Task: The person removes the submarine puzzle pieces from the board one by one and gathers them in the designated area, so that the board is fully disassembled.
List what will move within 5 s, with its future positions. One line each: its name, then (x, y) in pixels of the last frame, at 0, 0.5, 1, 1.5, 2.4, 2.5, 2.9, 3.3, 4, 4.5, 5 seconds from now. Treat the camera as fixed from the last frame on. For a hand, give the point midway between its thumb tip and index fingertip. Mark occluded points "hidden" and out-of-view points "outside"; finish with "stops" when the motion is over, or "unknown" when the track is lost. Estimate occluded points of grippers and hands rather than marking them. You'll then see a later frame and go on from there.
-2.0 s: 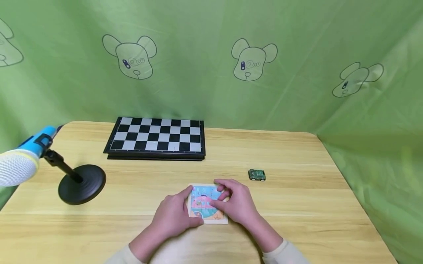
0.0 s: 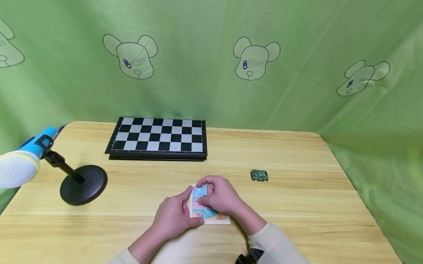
blue and pink corner puzzle piece: (198, 191) (199, 191) (199, 191) (200, 191) (209, 192) (210, 193) (225, 193) (234, 191) (237, 191) stops
right hand: (208, 193) (209, 194) (209, 193) (211, 192) (223, 193) (224, 194) (238, 194) (246, 192) (250, 191) (243, 191) (222, 194)

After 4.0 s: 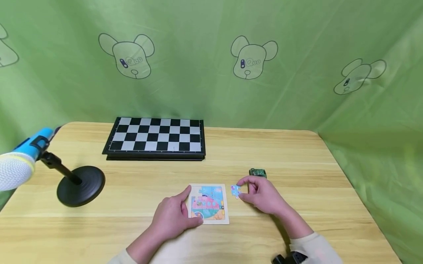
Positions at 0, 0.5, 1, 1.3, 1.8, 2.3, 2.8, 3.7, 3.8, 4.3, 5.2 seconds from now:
light blue edge puzzle piece: (207, 191) (207, 191) (207, 191) (207, 191) (207, 191) (206, 190) (207, 190) (207, 193) (207, 193) (214, 192) (244, 190)
right hand: (249, 190) (242, 190) (221, 194) (212, 195) (211, 196) (211, 196) (211, 197) (218, 194) (218, 194) (227, 194) (256, 192)

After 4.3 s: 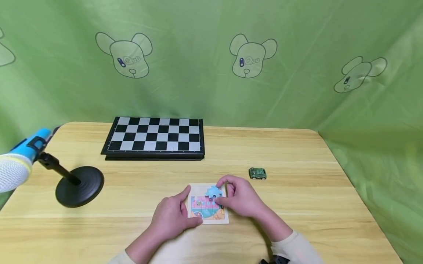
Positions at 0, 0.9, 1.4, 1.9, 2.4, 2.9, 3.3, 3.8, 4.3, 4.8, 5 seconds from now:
light blue edge puzzle piece: (213, 192) (243, 190) (252, 189) stops
right hand: (226, 194) (255, 191) (264, 190) (263, 190) (263, 190) (250, 192) (234, 194) (224, 198) stops

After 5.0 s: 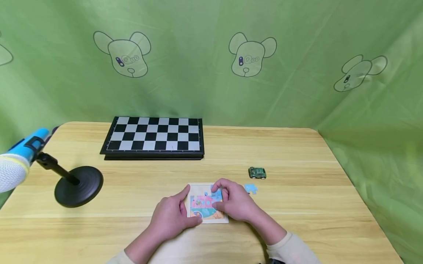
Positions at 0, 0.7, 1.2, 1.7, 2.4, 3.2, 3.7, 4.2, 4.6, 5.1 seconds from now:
light blue corner puzzle piece: (216, 193) (212, 193) (211, 194) (213, 195) (237, 192) (264, 189) stops
right hand: (223, 198) (223, 193) (222, 195) (224, 197) (249, 194) (275, 191) (276, 191) (275, 190) (275, 189) (254, 193)

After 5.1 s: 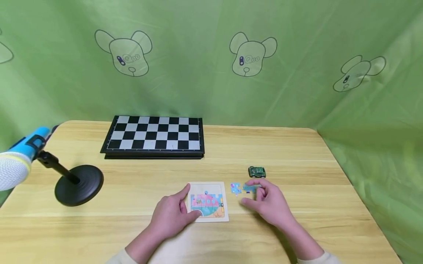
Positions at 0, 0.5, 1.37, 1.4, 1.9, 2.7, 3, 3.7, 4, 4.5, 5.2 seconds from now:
pink edge puzzle piece: (196, 199) (196, 199) (196, 199) (196, 199) (197, 200) (196, 200) (195, 201) (199, 198) (208, 200) (228, 200) (239, 203)
right hand: (254, 192) (227, 192) (210, 199) (210, 199) (210, 200) (211, 200) (208, 201) (211, 199) (221, 201) (239, 200) (251, 203)

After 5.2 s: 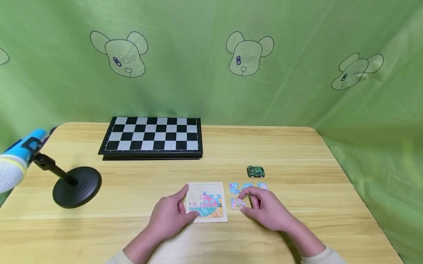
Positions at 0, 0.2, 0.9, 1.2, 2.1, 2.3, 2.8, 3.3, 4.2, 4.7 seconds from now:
pink center puzzle piece: (206, 200) (206, 200) (206, 200) (206, 200) (206, 200) (206, 200) (203, 201) (207, 201) (238, 200) (249, 202)
right hand: (250, 203) (250, 202) (229, 200) (217, 200) (215, 201) (215, 202) (214, 203) (219, 204) (249, 203) (259, 205)

